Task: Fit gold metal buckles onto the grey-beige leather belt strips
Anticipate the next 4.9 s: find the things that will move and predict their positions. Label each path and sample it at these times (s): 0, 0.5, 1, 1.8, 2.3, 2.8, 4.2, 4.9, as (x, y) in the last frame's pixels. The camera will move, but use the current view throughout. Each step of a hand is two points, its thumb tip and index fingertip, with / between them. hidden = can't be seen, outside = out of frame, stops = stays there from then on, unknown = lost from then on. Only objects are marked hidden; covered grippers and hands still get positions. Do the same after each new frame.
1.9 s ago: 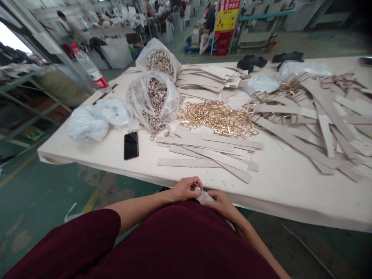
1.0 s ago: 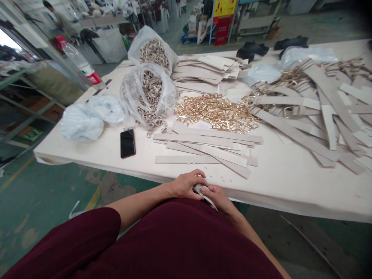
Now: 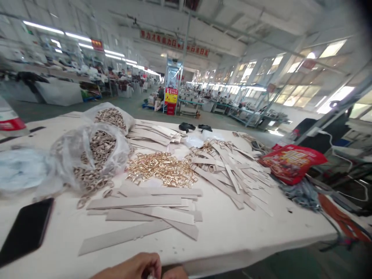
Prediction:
grey-beige belt strip with gold buckle: (152, 277) (209, 204) hidden hidden hidden hidden hidden hidden
grey-beige leather belt strip: hidden hidden hidden (146, 204) (152, 216) (148, 249) (150, 227) (159, 230)
right hand: outside (215, 206)/(217, 213) (181, 184)/(178, 178) (160, 207)/(160, 205) (165, 217)/(166, 210) (146, 251)/(145, 252) (145, 229)/(149, 230) (151, 215)/(150, 221)

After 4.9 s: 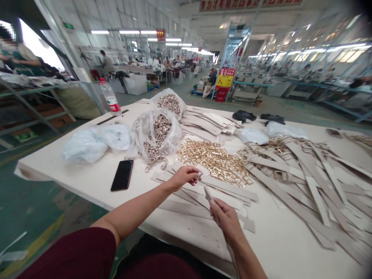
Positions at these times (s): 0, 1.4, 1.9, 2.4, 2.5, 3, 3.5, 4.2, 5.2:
grey-beige leather belt strip: (220, 221) (220, 218) (214, 215) (216, 209) (219, 207) (220, 206) (219, 208) (230, 231) (242, 275)
gold metal buckle: hidden hidden hidden hidden hidden hidden (195, 162) (212, 199) (227, 242)
left hand: (200, 175)/(202, 175) (207, 199)/(213, 192) (212, 209)/(218, 207) (215, 201)/(221, 197) (214, 195)/(220, 192) (195, 165)/(196, 164) (193, 163)/(194, 162) (216, 193)/(216, 194) (241, 243)/(238, 243)
right hand: (212, 203)/(208, 207) (211, 213)/(221, 197) (211, 214)/(217, 197) (215, 201)/(209, 202) (217, 199)/(213, 199) (218, 196)/(215, 200) (218, 198)/(215, 202) (226, 215)/(222, 216) (228, 240)/(222, 240)

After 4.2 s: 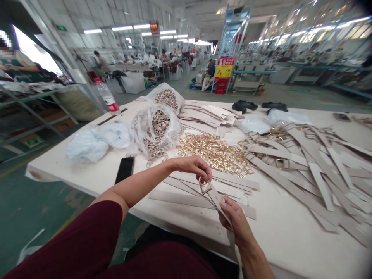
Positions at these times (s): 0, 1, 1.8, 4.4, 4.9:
grey-beige leather belt strip: (225, 215) (235, 253) (225, 229) hidden (187, 221)
gold metal buckle: (205, 186) (221, 225) (213, 201) hidden (183, 212)
left hand: (209, 180)/(210, 182) (231, 224)/(231, 225) (214, 200)/(211, 207) unknown
right hand: (221, 202)/(218, 203) (222, 224)/(217, 225) (219, 217)/(219, 222) unknown

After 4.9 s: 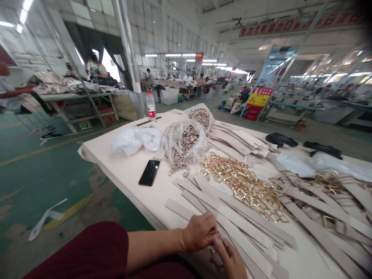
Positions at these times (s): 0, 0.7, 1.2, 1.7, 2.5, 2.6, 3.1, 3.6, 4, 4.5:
grey-beige leather belt strip: (217, 246) (202, 190) (186, 192) (192, 191) (206, 199) (207, 199) (208, 199) (213, 196) (213, 196) (220, 207)
gold metal buckle: (214, 234) (193, 185) (192, 186) (190, 187) (199, 192) (200, 193) (202, 192) (205, 191) (208, 190) (212, 200)
small beige keeper loop: hidden hidden (169, 170) (180, 168) (208, 200) (209, 199) (209, 196) (214, 193) (215, 191) (218, 205)
left hand: (219, 237)/(212, 234) (200, 193)/(200, 193) (192, 185)/(190, 189) (197, 190)/(196, 192) (205, 195)/(205, 193) (205, 196)/(205, 194) (206, 194)/(207, 192) (211, 192)/(209, 190) (213, 191)/(211, 191) (217, 202)/(218, 199)
right hand: (216, 239)/(211, 245) (203, 188)/(209, 196) (171, 170)/(169, 170) (183, 171)/(184, 173) (209, 201)/(210, 201) (209, 200)/(210, 200) (210, 196)/(212, 197) (214, 202)/(217, 195) (206, 211)/(211, 199) (221, 203)/(220, 203)

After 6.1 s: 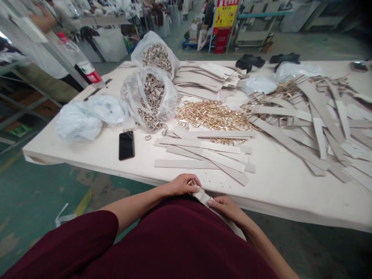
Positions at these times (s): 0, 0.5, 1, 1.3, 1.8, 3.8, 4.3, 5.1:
grey-beige leather belt strip: (217, 211) (206, 202) (208, 201) (209, 204) (222, 210) hidden hidden hidden
gold metal buckle: (192, 184) (195, 191) (194, 188) (196, 191) (199, 196) hidden hidden hidden
small beige keeper loop: (205, 199) (201, 196) (202, 191) (201, 195) (204, 199) hidden hidden hidden
bunch of buckled belt strips: (299, 118) (299, 118) (299, 118) (299, 118) (299, 118) (320, 91) (322, 85) (291, 102)
left hand: (200, 191)/(200, 188) (199, 194)/(201, 192) (205, 195)/(205, 188) (205, 207)/(208, 195) (197, 190)/(202, 176) unknown
right hand: (207, 202)/(212, 212) (201, 198)/(200, 200) (204, 193)/(209, 200) (204, 196)/(209, 203) (223, 212)/(224, 214) (285, 112)/(292, 96) (312, 93)/(309, 92) (222, 136)/(217, 132)

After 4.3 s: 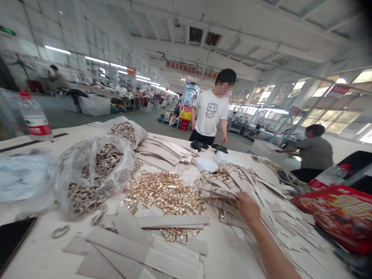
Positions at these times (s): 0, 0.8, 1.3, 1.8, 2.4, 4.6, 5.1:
bunch of buckled belt strips: (241, 194) (220, 227) stops
right hand: (238, 197)/(237, 194) (164, 255)/(160, 243) (125, 276)/(132, 260) outside outside unknown

